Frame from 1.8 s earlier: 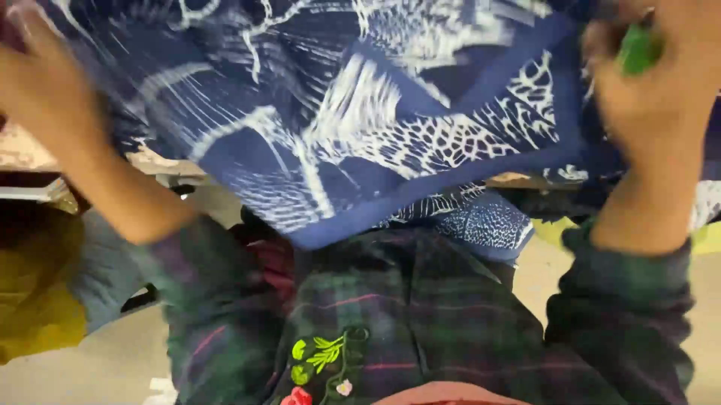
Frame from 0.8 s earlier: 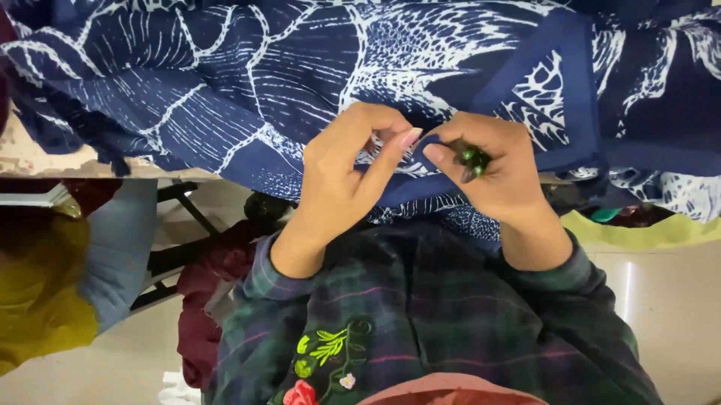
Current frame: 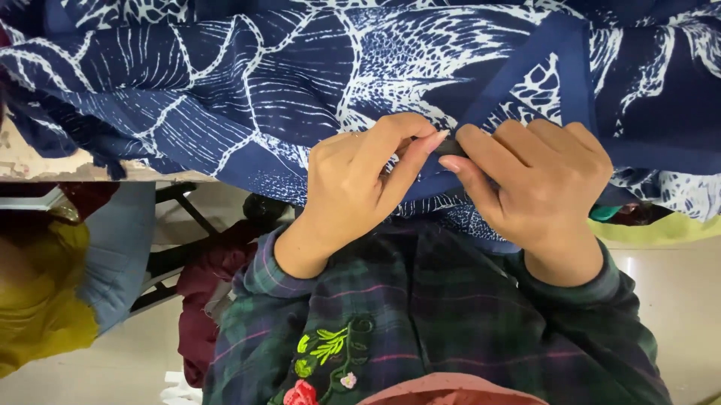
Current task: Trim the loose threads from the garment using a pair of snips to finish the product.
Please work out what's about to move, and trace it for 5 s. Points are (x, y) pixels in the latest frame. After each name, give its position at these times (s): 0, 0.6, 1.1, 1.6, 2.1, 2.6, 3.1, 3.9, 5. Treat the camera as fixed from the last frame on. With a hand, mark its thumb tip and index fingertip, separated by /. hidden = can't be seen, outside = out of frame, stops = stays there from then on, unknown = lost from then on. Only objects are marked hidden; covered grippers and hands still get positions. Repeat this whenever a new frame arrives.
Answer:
navy and white patterned garment: (360, 96) (358, 95) (361, 94) (352, 79) (357, 78) (356, 73) (352, 78) (388, 75) (381, 77)
green-handled thread snips: (456, 147) (505, 156) (502, 140) (572, 83) (462, 140) (492, 155) (503, 138) (517, 141) (543, 170)
left hand: (431, 139)/(426, 136) (319, 91)/(322, 95) (326, 108)/(329, 111) (414, 141)/(417, 154) (423, 136)/(430, 125) (434, 137)/(426, 138) (429, 151)/(432, 144) (380, 109)/(392, 112) (461, 152)/(412, 152)
right hand: (448, 157)/(468, 142) (449, 153)/(452, 156) (464, 129)/(452, 135) (522, 71)/(512, 75) (455, 148)/(454, 104) (444, 126)/(446, 122) (488, 150)/(490, 108) (478, 141)/(477, 142) (488, 142)/(497, 125)

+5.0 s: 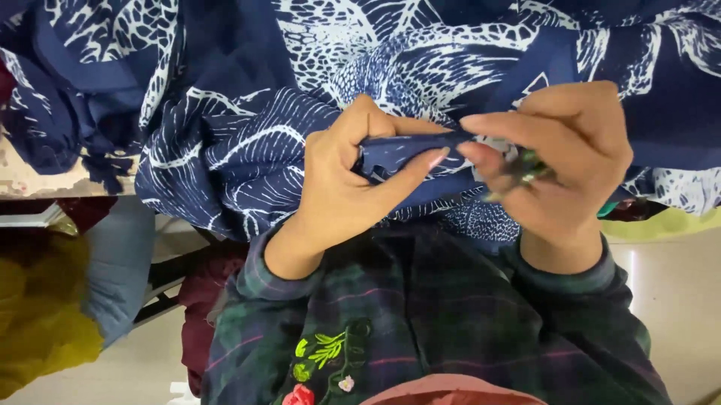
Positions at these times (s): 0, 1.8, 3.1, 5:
navy and white patterned garment: (360, 84) (361, 84) (364, 80) (416, 111)
green-handled thread snips: (523, 170) (684, 20) (475, 131) hidden
left hand: (441, 155)/(393, 156) (451, 167)/(506, 138) (437, 171)/(474, 85) outside/(33, 227)
right hand: (469, 144)/(477, 127) (679, 26)/(698, 9) (483, 127)/(462, 133) outside

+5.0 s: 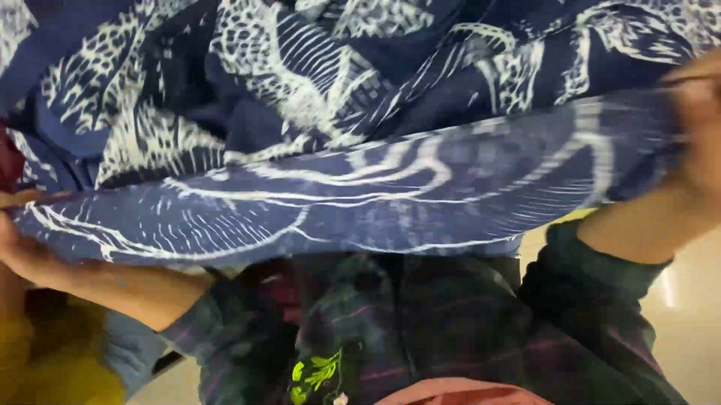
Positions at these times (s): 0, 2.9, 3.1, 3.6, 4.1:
navy and white patterned garment: (360, 141) (328, 130) (338, 125) (348, 94) (349, 90)
green-handled thread snips: hidden (591, 59) (487, 80) (527, 135) (529, 119)
left hand: outside/(23, 281) (213, 111)/(230, 121) (242, 93)/(240, 83) (452, 130)/(409, 135) (446, 145)/(465, 125)
right hand: (659, 79)/(652, 81) (518, 44)/(504, 28) (472, 66)/(456, 52) (465, 123)/(469, 121) (480, 93)/(486, 96)

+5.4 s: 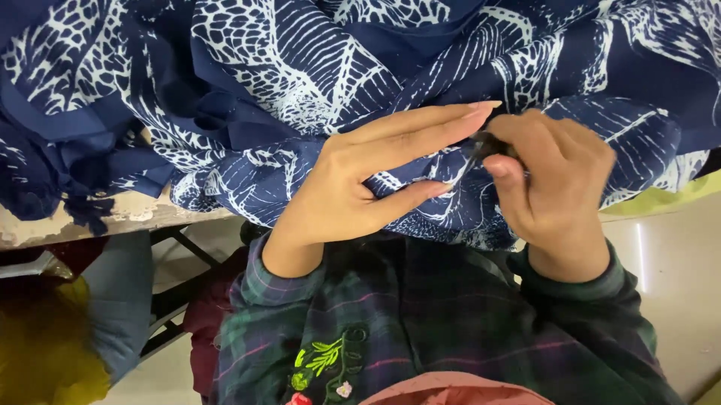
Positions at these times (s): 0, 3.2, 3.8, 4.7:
navy and white patterned garment: (349, 101) (372, 121) (350, 110) (345, 108)
green-handled thread snips: (487, 146) hidden (465, 187) (441, 152)
left hand: (452, 178)/(475, 126) (264, 134)/(255, 157) (335, 163)/(344, 153) (385, 190)/(388, 185)

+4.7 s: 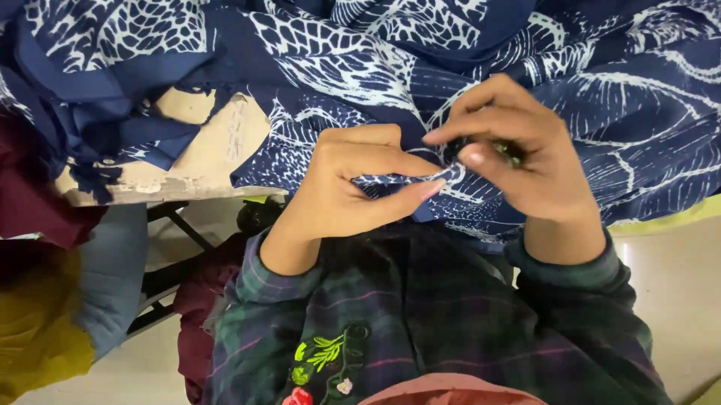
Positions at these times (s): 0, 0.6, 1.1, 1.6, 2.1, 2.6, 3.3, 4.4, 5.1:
navy and white patterned garment: (406, 96) (412, 110) (429, 116) (430, 115) (431, 112) stops
green-handled thread snips: (496, 151) (520, 131) (469, 169) (467, 173) (465, 172) (497, 164) (573, 190) (545, 146) (470, 164)
left hand: (436, 184)/(441, 179) (441, 184)/(445, 177) (448, 184)/(451, 178) (449, 184)/(454, 177) (454, 180)/(457, 180) (454, 177)/(456, 172) (418, 144)/(429, 158) (436, 182)/(441, 168) (442, 182)/(442, 167)
right hand: (463, 154)/(435, 143) (513, 168)/(498, 117) (483, 178)/(474, 155) (481, 184)/(480, 156) (467, 186)/(489, 157) (474, 188)/(462, 149) (527, 148)/(522, 132) (498, 141)/(482, 146) (485, 172)/(475, 147)

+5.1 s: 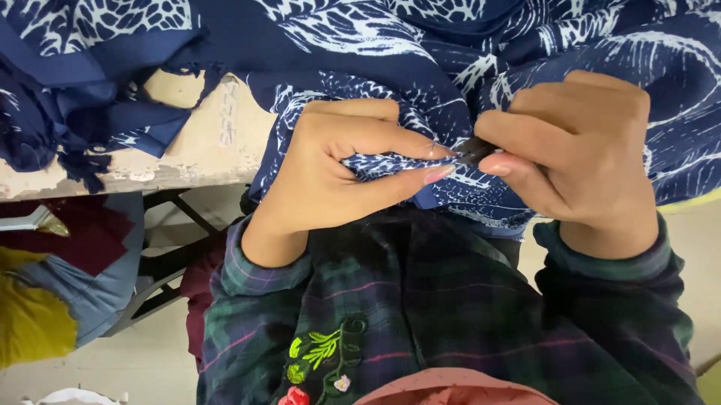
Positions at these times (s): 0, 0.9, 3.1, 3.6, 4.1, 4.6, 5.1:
navy and white patterned garment: (428, 90) (426, 89) (354, 138) (446, 143) (425, 104) (414, 99) (419, 99)
green-handled thread snips: (478, 151) (464, 163) hidden (714, 120) outside (628, 89) (613, 160)
left hand: (445, 171)/(445, 156) (445, 173)/(447, 162) (99, 206)/(97, 152) (436, 130)/(461, 86) (443, 141)/(479, 123) (454, 156)/(456, 143) (471, 144)/(471, 131)
right hand: (495, 160)/(483, 131) (471, 179)/(489, 141) unknown

